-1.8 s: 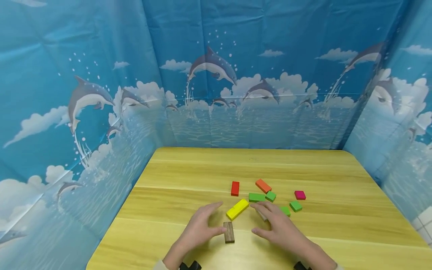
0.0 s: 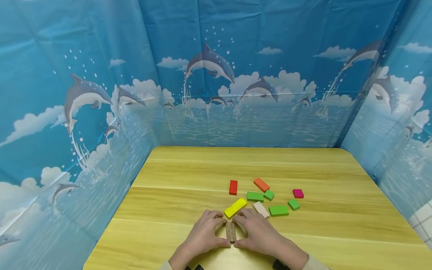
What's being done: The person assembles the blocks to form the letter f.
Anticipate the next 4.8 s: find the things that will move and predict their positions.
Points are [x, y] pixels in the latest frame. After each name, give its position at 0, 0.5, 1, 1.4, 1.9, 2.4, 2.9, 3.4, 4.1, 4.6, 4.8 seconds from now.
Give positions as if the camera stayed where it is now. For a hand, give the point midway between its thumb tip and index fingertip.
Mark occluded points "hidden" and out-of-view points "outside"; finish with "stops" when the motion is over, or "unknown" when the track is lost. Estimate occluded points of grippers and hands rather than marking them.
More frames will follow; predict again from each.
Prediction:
dark brown wooden block: [231, 232] [238, 232] [242, 234] stops
left hand: [236, 233] [243, 233] [247, 235] [246, 233] [238, 212] [239, 199] [236, 204] [240, 204] [242, 208] [245, 217] [245, 219]
right hand: [239, 233] [247, 234] [250, 235] [250, 234] [249, 219] [247, 206] [245, 205] [244, 205] [242, 208] [246, 205] [247, 208]

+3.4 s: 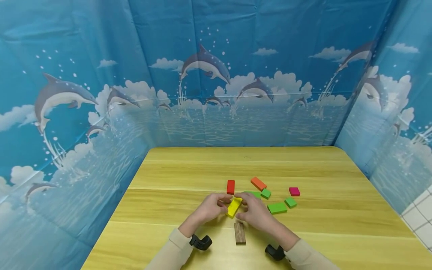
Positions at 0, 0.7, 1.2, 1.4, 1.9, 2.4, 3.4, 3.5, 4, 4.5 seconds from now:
left hand: [237, 204] [239, 208] [243, 217] stops
right hand: [241, 205] [240, 208] [244, 205] [244, 208] [244, 212] [243, 210] [255, 202] [257, 202] [261, 212] [261, 215]

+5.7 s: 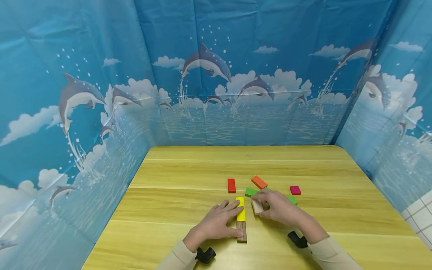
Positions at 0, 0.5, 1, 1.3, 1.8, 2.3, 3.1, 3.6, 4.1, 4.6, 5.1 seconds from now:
pale wooden block: [257, 207] [255, 200] [252, 194] [251, 191] [246, 188] [242, 189] [241, 191] stops
right hand: [261, 206] [259, 199] [256, 194] [255, 191] [250, 187] [247, 188] [245, 190] [245, 190] [245, 190] [247, 195] [247, 203]

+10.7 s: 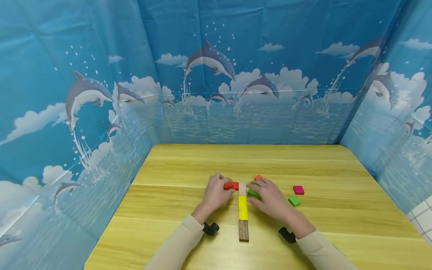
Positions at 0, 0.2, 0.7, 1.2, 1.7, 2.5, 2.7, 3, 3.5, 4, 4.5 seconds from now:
left hand: [241, 187] [245, 191] [252, 200] unknown
right hand: [253, 193] [258, 190] [262, 191] [264, 192] [264, 193] [264, 193] [263, 193] [263, 192] [261, 190] stops

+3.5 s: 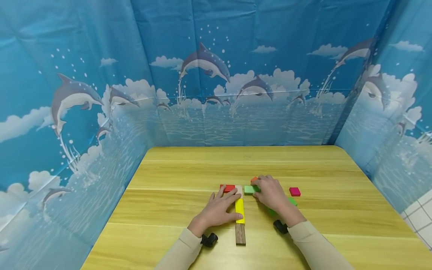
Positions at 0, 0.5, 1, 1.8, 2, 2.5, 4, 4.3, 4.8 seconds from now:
right hand: [259, 191] [258, 190] [257, 190] [257, 190] [258, 188] [262, 186] [264, 180] stops

